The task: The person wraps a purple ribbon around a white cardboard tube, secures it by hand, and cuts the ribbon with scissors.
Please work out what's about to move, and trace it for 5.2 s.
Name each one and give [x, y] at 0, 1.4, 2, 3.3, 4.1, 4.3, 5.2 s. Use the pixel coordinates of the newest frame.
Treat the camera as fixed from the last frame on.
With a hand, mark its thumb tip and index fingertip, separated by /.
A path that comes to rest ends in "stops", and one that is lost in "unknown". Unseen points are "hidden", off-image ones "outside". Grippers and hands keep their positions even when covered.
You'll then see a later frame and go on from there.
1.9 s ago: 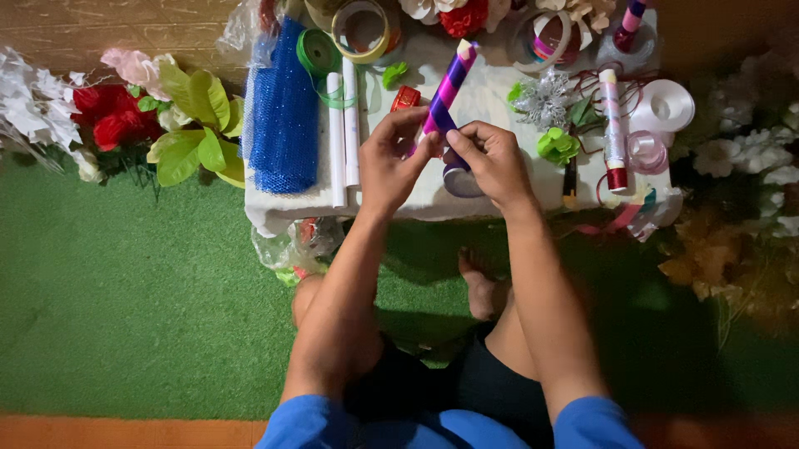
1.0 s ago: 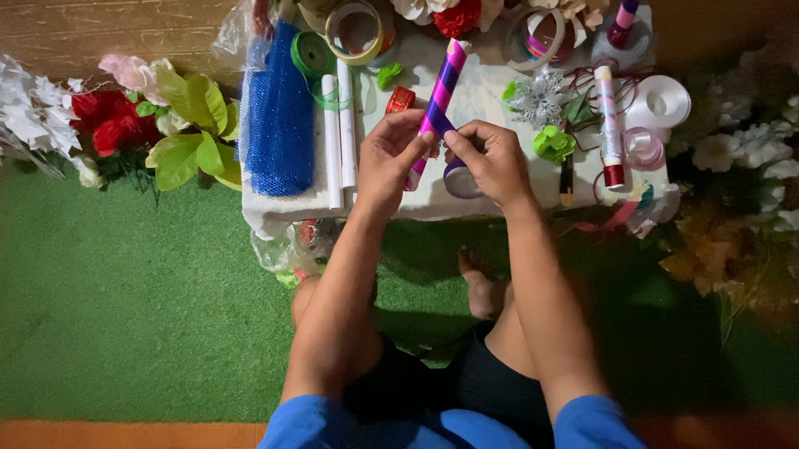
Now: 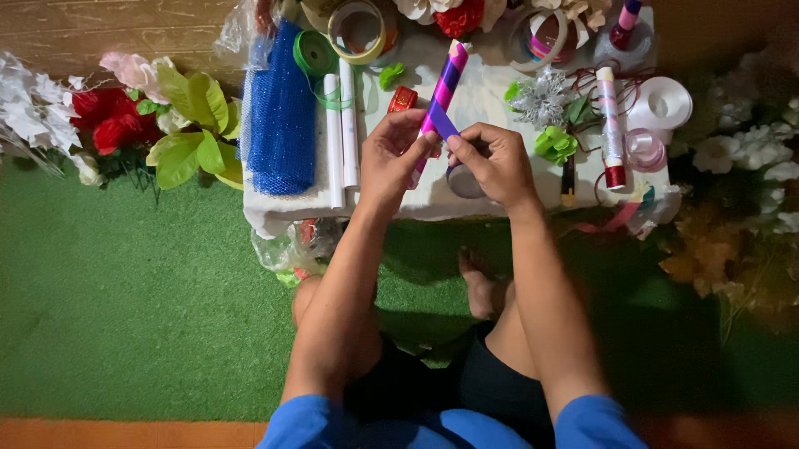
pink and purple striped tube: [438, 110] [450, 116] [451, 112] [441, 106] [441, 100] [443, 100] [454, 92]
left hand: [434, 135]/[423, 114] [444, 144]/[438, 120] [437, 138]/[438, 122] [444, 140]/[441, 119] [444, 147]/[436, 115] [447, 147]/[439, 112] [436, 137]/[443, 110]

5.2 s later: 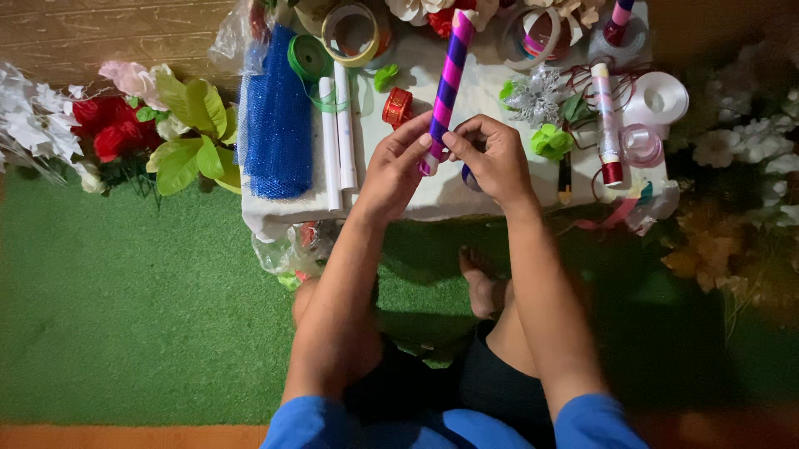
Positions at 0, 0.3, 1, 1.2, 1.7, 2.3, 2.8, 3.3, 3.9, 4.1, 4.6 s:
pink and purple striped tube: [447, 92] [446, 92] [438, 87] [440, 88] [445, 88] [434, 83] [433, 82] [432, 83] [421, 83] [428, 83] [428, 85]
right hand: [445, 132]/[451, 143] [445, 134]/[452, 142] [444, 135]/[451, 137] [444, 136]/[451, 137] [445, 138]/[452, 136] [443, 140]/[451, 136] [442, 141]/[450, 139] [441, 144]/[450, 142] [443, 145]/[450, 137] [442, 148]/[449, 139] [439, 150]/[448, 140]

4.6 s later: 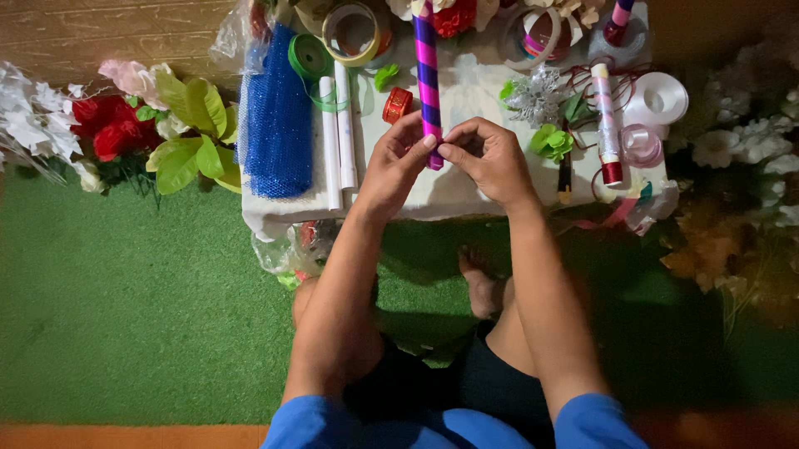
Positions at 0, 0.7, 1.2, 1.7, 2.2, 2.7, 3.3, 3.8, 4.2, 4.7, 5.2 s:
pink and purple striped tube: [428, 85] [423, 81] [426, 84] [428, 81] [414, 80] [417, 79] [408, 82] stops

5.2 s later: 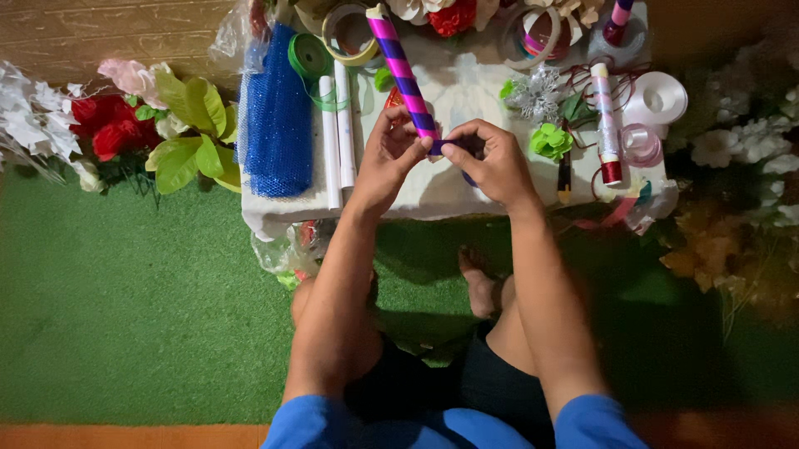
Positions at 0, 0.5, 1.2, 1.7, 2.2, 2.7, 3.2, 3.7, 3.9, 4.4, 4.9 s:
pink and purple striped tube: [404, 81] [403, 81] [377, 79] [360, 73] [368, 76] [375, 78] [403, 86] [400, 89] [395, 96] stops
purple ribbon roll: [471, 177] [477, 153] [483, 164] [483, 164] [483, 164] [483, 164] [463, 178] [472, 174] [472, 175] [469, 172] [466, 169]
black and yellow cutter: [563, 177] [563, 177] [568, 167] [617, 191] [521, 130] [485, 116] [486, 123] [498, 108] [493, 112] [485, 114] [481, 112]
left hand: [435, 139]/[420, 109] [441, 147]/[421, 110] [426, 134]/[401, 104] [412, 129]/[388, 100] [415, 128]/[392, 98] [423, 141]/[401, 107] [434, 160]/[423, 122] [433, 156]/[426, 118] [431, 155]/[425, 125] [431, 155]/[425, 127] [441, 155]/[423, 117]
right hand: [445, 150]/[450, 140] [448, 150]/[450, 141] [558, 179]/[581, 163] [611, 201]/[617, 187] [517, 167]/[508, 135] [478, 139]/[472, 148] [449, 164]/[472, 166] [460, 153]/[485, 153] [458, 154]/[481, 154] [456, 155]/[477, 154] [455, 156]/[474, 156]

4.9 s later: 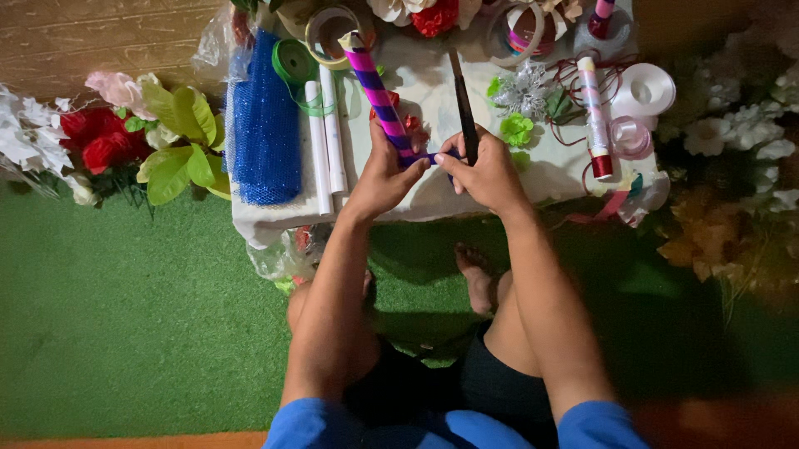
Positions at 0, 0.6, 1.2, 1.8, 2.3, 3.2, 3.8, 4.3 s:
pink and purple striped tube: [380, 100] [365, 98] [362, 96] [376, 100] [380, 99] [387, 102] [368, 100] [360, 102]
purple ribbon roll: [453, 170] [476, 161] [476, 161] [476, 161] [476, 161] [476, 161] [478, 156] [442, 151]
black and yellow cutter: [464, 112] [449, 132] [442, 164] [437, 173] [437, 173] [435, 173] [452, 133] [464, 122]
left hand: [427, 157]/[406, 119] [406, 150]/[385, 122] [399, 147]/[377, 119] [413, 143]/[396, 113] [407, 143]/[393, 115] [410, 146]/[398, 120] [416, 151]/[398, 129] [422, 152]/[396, 127]
right hand: [442, 157]/[461, 156] [454, 163]/[456, 161] [452, 183]/[455, 177] [443, 192]/[438, 168] [444, 193]/[440, 169] [444, 193]/[439, 171] [457, 156]/[452, 150] [466, 142]/[460, 133]

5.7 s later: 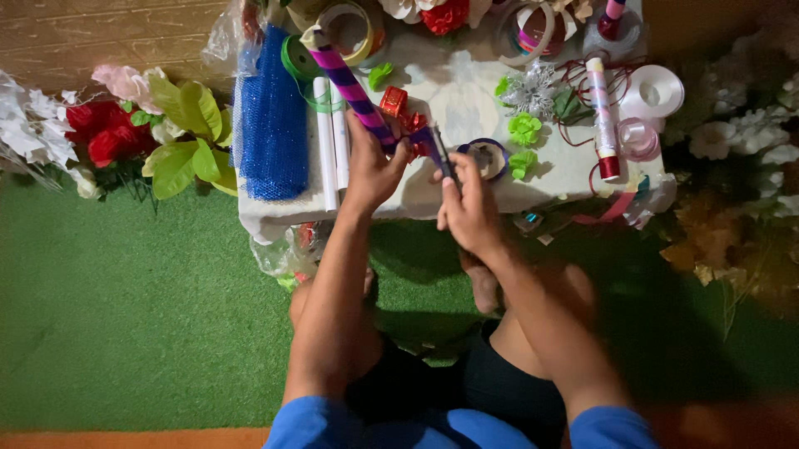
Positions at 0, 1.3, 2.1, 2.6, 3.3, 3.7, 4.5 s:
pink and purple striped tube: [355, 95] [392, 104] [395, 101] [399, 105] [395, 99] [388, 98] [402, 107]
left hand: [401, 139]/[382, 116] [411, 138]/[405, 121] [417, 139]/[409, 121] [416, 139]/[409, 124] [419, 133]/[408, 116] [411, 133]/[403, 115] [421, 135]/[412, 122]

